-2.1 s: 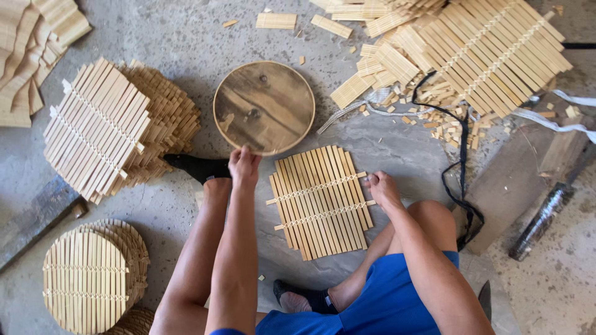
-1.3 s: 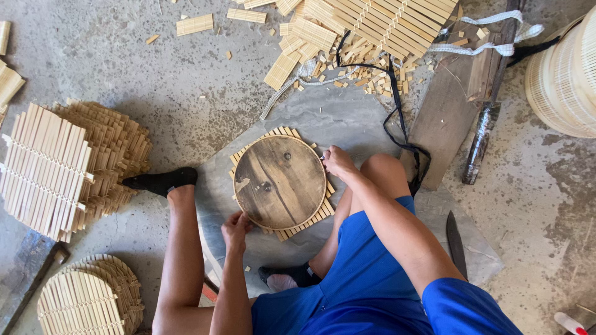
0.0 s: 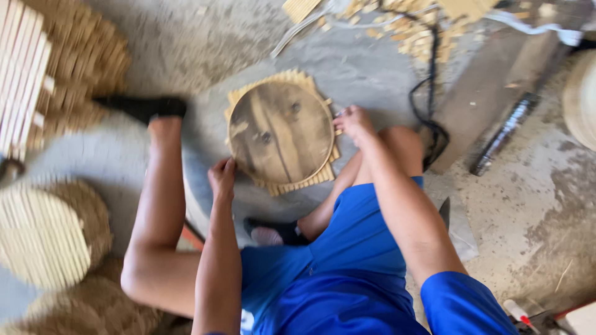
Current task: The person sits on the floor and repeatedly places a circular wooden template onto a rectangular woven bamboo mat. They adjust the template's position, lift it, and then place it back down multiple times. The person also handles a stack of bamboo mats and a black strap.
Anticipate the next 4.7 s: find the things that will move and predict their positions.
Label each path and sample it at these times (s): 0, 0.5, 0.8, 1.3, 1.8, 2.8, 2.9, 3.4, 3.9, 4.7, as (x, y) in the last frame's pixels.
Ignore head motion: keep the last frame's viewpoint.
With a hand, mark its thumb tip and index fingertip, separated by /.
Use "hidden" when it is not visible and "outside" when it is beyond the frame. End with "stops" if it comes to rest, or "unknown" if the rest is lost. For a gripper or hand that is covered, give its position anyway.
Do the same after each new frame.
round wooden template: (281, 132) (295, 130) (293, 128) (291, 127) (292, 128) (293, 127) (294, 128) (292, 129) (302, 126) (292, 127)
small marking pen: (349, 115) (361, 114) (361, 113) (360, 111) (359, 111) (355, 111) (355, 112) (351, 109) (366, 105) (356, 106)
left hand: (234, 158)/(235, 159) (241, 154)/(241, 154) (240, 153)/(240, 152) (239, 151)/(241, 150) (241, 153)/(240, 151) (246, 152)/(246, 150) (247, 152)/(246, 150) (246, 155)/(246, 153) (248, 152)/(249, 150) (243, 154)/(242, 151)
right hand: (344, 109)/(340, 114) (364, 109)/(359, 114) (364, 108)/(361, 113) (362, 106)/(358, 111) (361, 106)/(358, 111) (360, 105)/(356, 111) (360, 105)/(355, 111) (357, 103)/(352, 108) (370, 99)/(365, 105) (360, 100)/(356, 105)

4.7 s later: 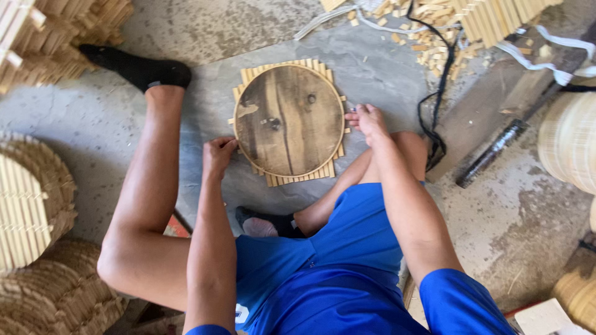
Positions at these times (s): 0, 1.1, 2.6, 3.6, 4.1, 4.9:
round wooden template: (289, 121) (293, 126) (288, 118) (292, 123) (299, 126) (301, 129)
small marking pen: (353, 110) (362, 96) hidden hidden (338, 82) (361, 135)
left hand: (234, 143)/(232, 139) (308, 147)/(288, 106) (301, 128)/(293, 104) (301, 131)/(295, 101) (321, 152)/(301, 105) (323, 154)/(304, 107)
right hand: (358, 105)/(353, 109) (363, 94)/(361, 92) (229, 112)/(229, 111) (278, 66)/(277, 63) (340, 83)/(341, 81) (362, 136)/(362, 134)

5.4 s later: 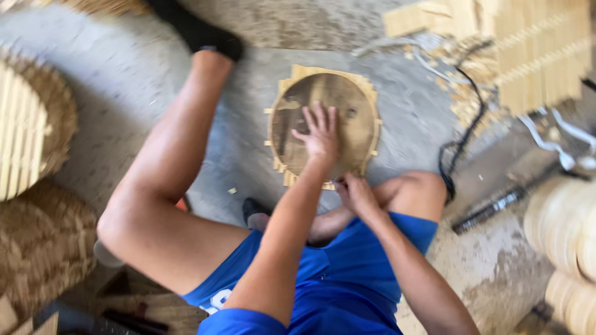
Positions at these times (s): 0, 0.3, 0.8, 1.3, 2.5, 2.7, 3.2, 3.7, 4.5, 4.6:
round wooden template: (323, 128) (322, 125) (326, 121) (326, 121) (325, 113) (329, 120) (332, 120) (336, 124) outside outside
small marking pen: (335, 181) (264, 157) hidden hidden (372, 150) (391, 133) (370, 148) (384, 128) (390, 133) (384, 146)
left hand: (327, 135)/(331, 106) (329, 133)/(330, 104) (331, 132)/(332, 100) (332, 132)/(332, 101) (336, 149)/(332, 98) (339, 153)/(334, 101) (336, 154)/(331, 99) (300, 122)/(286, 98) (250, 79)/(252, 89) (268, 115)/(268, 121)
right hand: (337, 185)/(338, 181) (269, 165)/(265, 160) (263, 152)/(261, 147) (276, 171)/(273, 166) (378, 158)/(372, 158) (395, 137)/(391, 128) (372, 149)/(370, 147) (392, 124)/(390, 129) (397, 130)/(393, 133) (390, 142)/(388, 144)

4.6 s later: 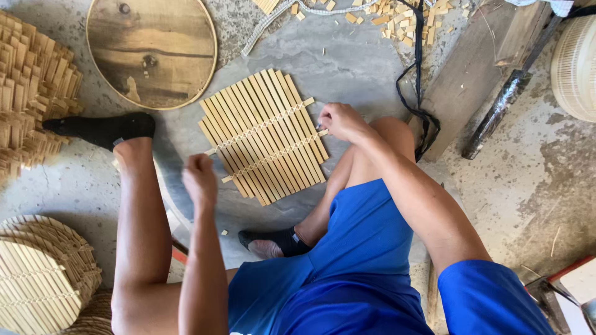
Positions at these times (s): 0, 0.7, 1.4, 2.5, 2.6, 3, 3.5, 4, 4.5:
woven bamboo slat mat: (265, 136) (259, 134) (258, 134) (270, 135) (264, 137) (208, 93) outside outside outside
small marking pen: (319, 126) hidden hidden hidden hidden hidden hidden (289, 125) hidden
left hand: (204, 157)/(209, 162) (263, 170)/(250, 167) (264, 169)/(250, 169) (222, 160)/(226, 160) (219, 155)/(223, 154) (159, 151)/(164, 144) outside (140, 103)/(152, 102) outside
right hand: (322, 119)/(323, 120) (319, 132)/(320, 127) (319, 131)/(320, 127) (320, 115)/(320, 117) (316, 110)/(315, 112) (336, 89)/(333, 89) (314, 108)/(312, 111) (294, 120)/(294, 122) (275, 127)/(277, 125)

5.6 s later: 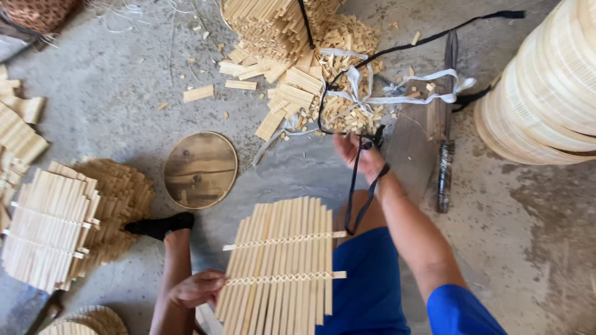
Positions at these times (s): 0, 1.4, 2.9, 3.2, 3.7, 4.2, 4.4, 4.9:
round wooden template: (200, 170) (200, 170) (200, 170) (200, 170) (200, 170) (200, 170) (184, 155) (243, 211)
woven bamboo slat mat: (281, 268) (235, 217) (245, 221) (249, 222) (246, 220) (252, 214) stops
black strap: (361, 149) (371, 41) (296, 71) stops
small marking pen: hidden hidden (297, 181) (289, 188) (297, 179) (305, 170) (318, 163) (294, 186)
left hand: (220, 278)/(231, 285) (217, 236)/(217, 235) (223, 242)/(221, 243) (229, 237)/(228, 240) (221, 238)/(221, 239) (203, 181)/(204, 182) (193, 185)/(193, 188) (216, 245)/(217, 244)
right hand: (352, 135)/(342, 136) (398, 65)/(401, 70) (299, 179)/(300, 182) (290, 184)/(291, 188) (331, 142)/(332, 146) (305, 163)/(310, 166) (316, 160)/(322, 162) (294, 181)/(295, 187)

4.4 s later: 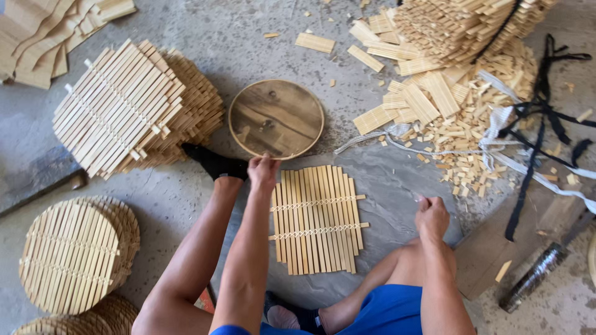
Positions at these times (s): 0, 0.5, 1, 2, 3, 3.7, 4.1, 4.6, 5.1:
round wooden template: (277, 119) (321, 211) (327, 219) (339, 223) (315, 209) stops
small marking pen: (419, 198) (371, 203) (365, 213) (371, 220) (389, 206) (391, 209) (391, 208) (389, 209) hidden
left hand: (266, 152)/(264, 154) (268, 226)/(268, 224) (272, 237)/(271, 235) (270, 239)/(267, 237) (274, 220)/(274, 218) (276, 216)/(276, 215) (275, 216)/(274, 215) stops
right hand: (420, 195)/(424, 200) (375, 199)/(371, 203) (370, 208)/(369, 212) (377, 213)/(375, 219) (390, 204)/(387, 208) (393, 205)/(390, 209) (393, 205)/(391, 209) (392, 205)/(389, 207) (387, 209)/(385, 211)

